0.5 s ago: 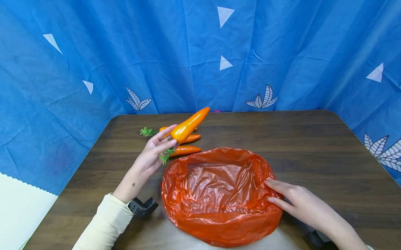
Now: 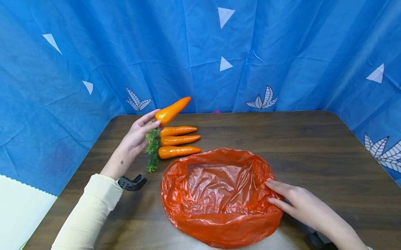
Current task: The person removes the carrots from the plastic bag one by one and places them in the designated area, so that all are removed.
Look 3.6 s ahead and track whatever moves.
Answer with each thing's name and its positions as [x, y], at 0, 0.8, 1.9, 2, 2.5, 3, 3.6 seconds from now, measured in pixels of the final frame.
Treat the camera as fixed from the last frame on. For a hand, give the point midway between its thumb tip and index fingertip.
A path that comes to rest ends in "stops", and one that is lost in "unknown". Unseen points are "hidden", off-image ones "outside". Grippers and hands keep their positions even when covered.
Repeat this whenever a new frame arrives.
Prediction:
orange carrot with green leaves: [171, 112] [169, 110] [174, 122] stops
left hand: [157, 115] [153, 111] [157, 120] [158, 120] [158, 123] [157, 124] [156, 119]

